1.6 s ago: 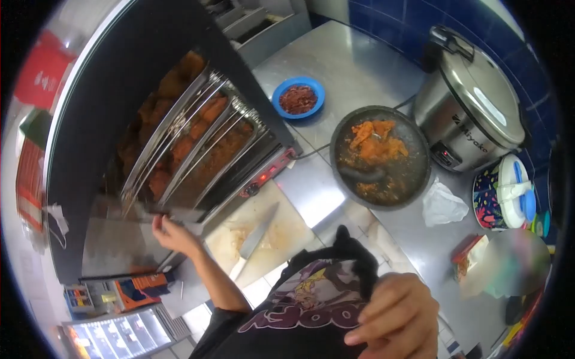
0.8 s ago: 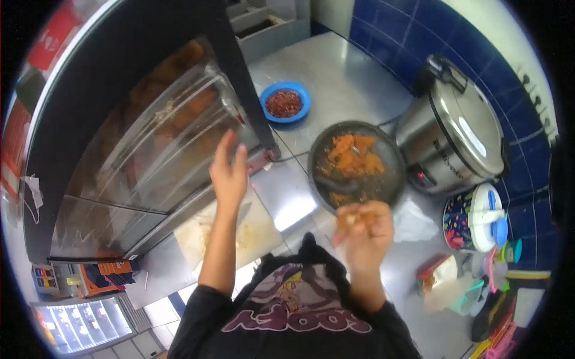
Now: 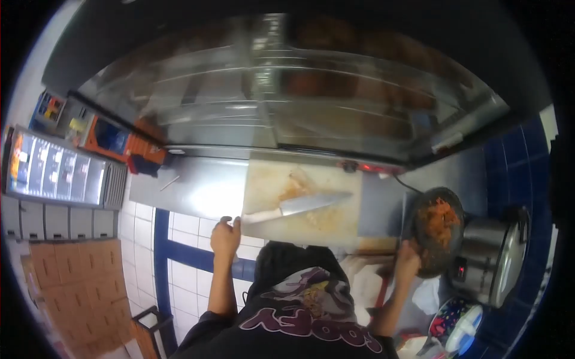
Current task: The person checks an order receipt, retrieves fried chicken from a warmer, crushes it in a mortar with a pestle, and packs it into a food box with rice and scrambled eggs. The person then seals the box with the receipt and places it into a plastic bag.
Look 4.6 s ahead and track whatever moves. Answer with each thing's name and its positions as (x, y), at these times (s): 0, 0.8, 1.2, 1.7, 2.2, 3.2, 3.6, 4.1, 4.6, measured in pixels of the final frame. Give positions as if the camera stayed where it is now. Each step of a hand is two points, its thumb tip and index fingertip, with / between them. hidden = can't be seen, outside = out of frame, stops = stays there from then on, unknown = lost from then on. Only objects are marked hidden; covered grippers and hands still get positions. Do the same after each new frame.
red paper food box: (411, 346) (411, 346) (411, 346) (411, 346) (411, 346) outside outside outside outside
white tissue: (426, 294) (426, 294) (426, 294) (426, 294) (426, 294) (429, 295) (407, 315) outside outside
left hand: (238, 219)/(232, 220) (222, 231)/(214, 235) (218, 248)/(213, 253) (229, 263)/(227, 256) (337, 334)/(345, 320) (422, 315)/(438, 299) (400, 334)/(404, 329) outside outside
right hand: (404, 246)/(402, 253) (312, 262)/(317, 256) (214, 220)/(220, 200) (244, 242)/(249, 251) (378, 335)/(378, 329) outside outside outside outside

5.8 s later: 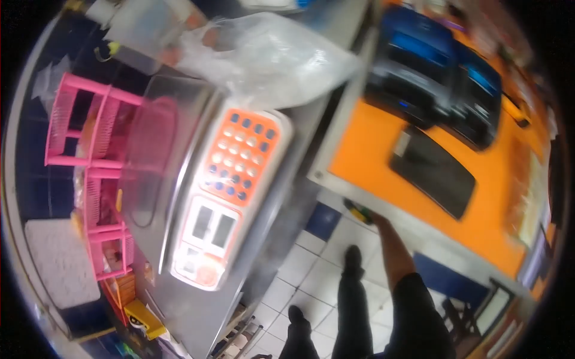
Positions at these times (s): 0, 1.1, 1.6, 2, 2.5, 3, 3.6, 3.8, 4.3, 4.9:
printed order receipt: outside outside outside outside outside outside outside outside (153, 357) (166, 338)
left hand: (268, 357)/(268, 354) outside outside outside outside outside outside outside outside (139, 340)/(137, 333)
right hand: (371, 197)/(376, 195) outside/(270, 352) outside outside outside outside outside outside outside/(132, 358) (105, 305)/(115, 306)

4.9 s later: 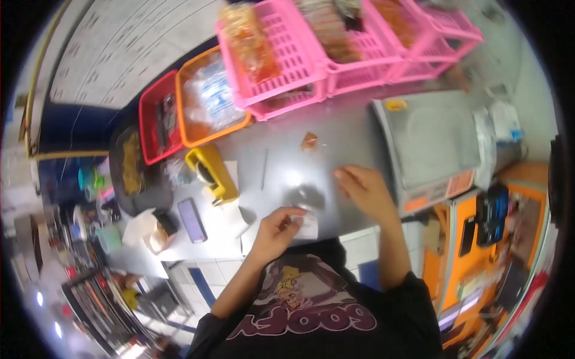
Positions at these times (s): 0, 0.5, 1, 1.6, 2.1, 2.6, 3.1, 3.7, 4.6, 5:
printed order receipt: (305, 225) (234, 254) (185, 292) (169, 287) (155, 284) (129, 266) (132, 268) (134, 273) (159, 267) (159, 270)
small orange sauce packet: (310, 142) (308, 141) (177, 271) (153, 266) (151, 233) (151, 233) (151, 233) (151, 233) hidden hidden
small green sauce packet: hidden hidden hidden hidden hidden (184, 112) (110, 189) (132, 253) (141, 240) (141, 240)
black mesh food cover: (137, 166) (137, 166) (137, 166) (137, 166) (137, 166) (137, 166) (137, 166) (137, 166) (146, 158) (101, 114)
left hand: (299, 222)/(302, 214) (223, 262)/(219, 252) (163, 287)/(163, 269) (150, 280)/(148, 277) (143, 279)/(142, 277) (116, 274)/(113, 267) (120, 278)/(115, 272) (124, 282)/(120, 273) (139, 263)/(144, 260) (140, 267)/(146, 264)
right hand: (338, 176)/(331, 178) (300, 155)/(315, 141) (168, 282)/(168, 278) (141, 271)/(141, 268) (118, 223)/(121, 221) (191, 116)/(199, 114) (122, 163)/(125, 157) (132, 243)/(135, 237) (140, 217)/(139, 217) (54, 178)/(60, 169)

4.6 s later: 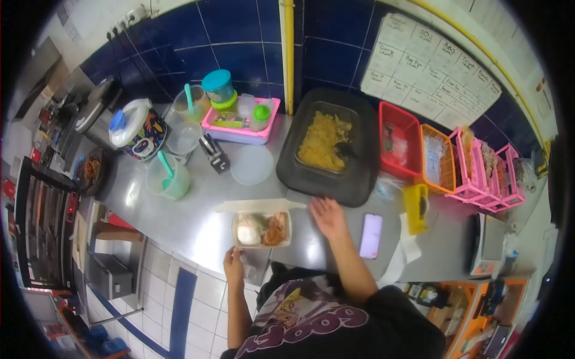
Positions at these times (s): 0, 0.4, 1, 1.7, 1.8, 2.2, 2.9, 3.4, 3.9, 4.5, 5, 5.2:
printed order receipt: (249, 267) (248, 270) (252, 281) (264, 276) (264, 277) (256, 278) (253, 279) (252, 277) (279, 275) (327, 234) stops
black mesh food cover: (329, 146) (345, 69) (348, 73) stops
black-handled serving spoon: hidden (351, 148) (337, 163) (328, 177) (327, 177) (323, 184) (323, 183) (318, 182) (318, 193) (317, 183) (323, 192) (320, 193)
metal tray of scrambled eggs: (325, 141) (325, 141) (325, 141) (325, 141) (323, 152) (323, 159) (322, 165) stops
left hand: (235, 249)/(237, 247) (232, 253)/(235, 253) (235, 267)/(239, 267) (243, 260)/(247, 260) (242, 261)/(245, 261) (238, 259)/(241, 258) (238, 260)/(242, 260) (236, 256)/(241, 256) (278, 247)/(283, 248) (316, 202)/(314, 211) stops
right hand: (330, 199)/(327, 198) (373, 55)/(360, 57) (339, 171)/(347, 168) (341, 182)/(340, 180) (340, 181)/(338, 179) (336, 188)/(334, 188) (333, 185)/(335, 185) (332, 187)/(331, 186) (325, 191)/(330, 191) (331, 187)/(327, 186) (335, 193)/(333, 191) (334, 192)/(333, 189)

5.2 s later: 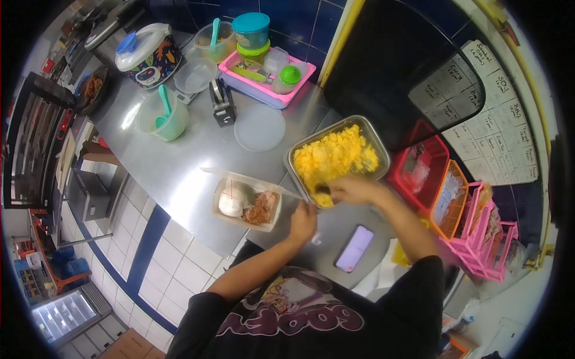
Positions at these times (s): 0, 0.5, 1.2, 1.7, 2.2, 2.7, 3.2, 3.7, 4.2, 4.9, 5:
printed order receipt: (316, 238) (316, 236) (237, 267) (221, 273) (229, 271) (236, 272) (234, 273) (229, 271) (230, 270) (224, 268) (224, 270)
black-handled serving spoon: (323, 191) (329, 187) (292, 224) (258, 215) (340, 185) (346, 183) (346, 183) (340, 174) (324, 191) (330, 210) (308, 220)
small lump of scrambled egg: hidden hidden (313, 218) (312, 218) (312, 218) (314, 219) (264, 225) stops
left hand: (313, 200)/(311, 207) (314, 199)/(311, 207) (244, 243)/(251, 247) (227, 247)/(236, 246) (237, 243)/(244, 244) (245, 243)/(250, 244) (240, 245)/(247, 247) (235, 242)/(242, 243) (234, 241)/(240, 241) stops
right hand: (338, 196)/(339, 192) (338, 190)/(339, 193) (298, 239)/(299, 237) (264, 235)/(264, 228) (345, 198)/(352, 196) (310, 222)/(320, 216) (274, 227)/(282, 216) (344, 189)/(349, 183) (333, 198)/(331, 196) (335, 225)/(333, 225) (310, 237)/(310, 234)

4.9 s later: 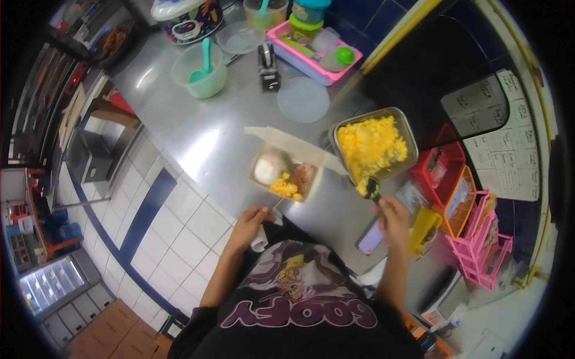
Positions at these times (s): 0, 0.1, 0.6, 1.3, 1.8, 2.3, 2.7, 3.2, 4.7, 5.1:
red paper food box: (286, 174) (286, 174) (286, 174) (286, 174) (286, 173) (271, 168) (266, 171) (270, 172) (266, 167) (267, 166)
printed order receipt: (261, 238) (260, 240) (252, 241) (248, 213) (231, 181) (251, 195) stops
black-handled serving spoon: (371, 188) (352, 195) (296, 187) (374, 168) stops
left hand: (265, 209)/(270, 210) (268, 210)/(272, 212) (257, 212)/(262, 214) (253, 209)/(250, 192) (233, 184)/(226, 163) (255, 193)/(230, 167) (231, 149)/(227, 123) (234, 163)/(234, 151) (252, 179)/(264, 155) (271, 66)/(270, 73)
right hand: (381, 201)/(377, 202) (360, 210)/(358, 208) (307, 210)/(305, 199) (401, 184)/(410, 181) (315, 191)/(314, 189) (299, 186)/(302, 177) (299, 175)/(312, 148) (298, 183)/(304, 162) (278, 193)/(267, 174) (278, 189)/(269, 169)

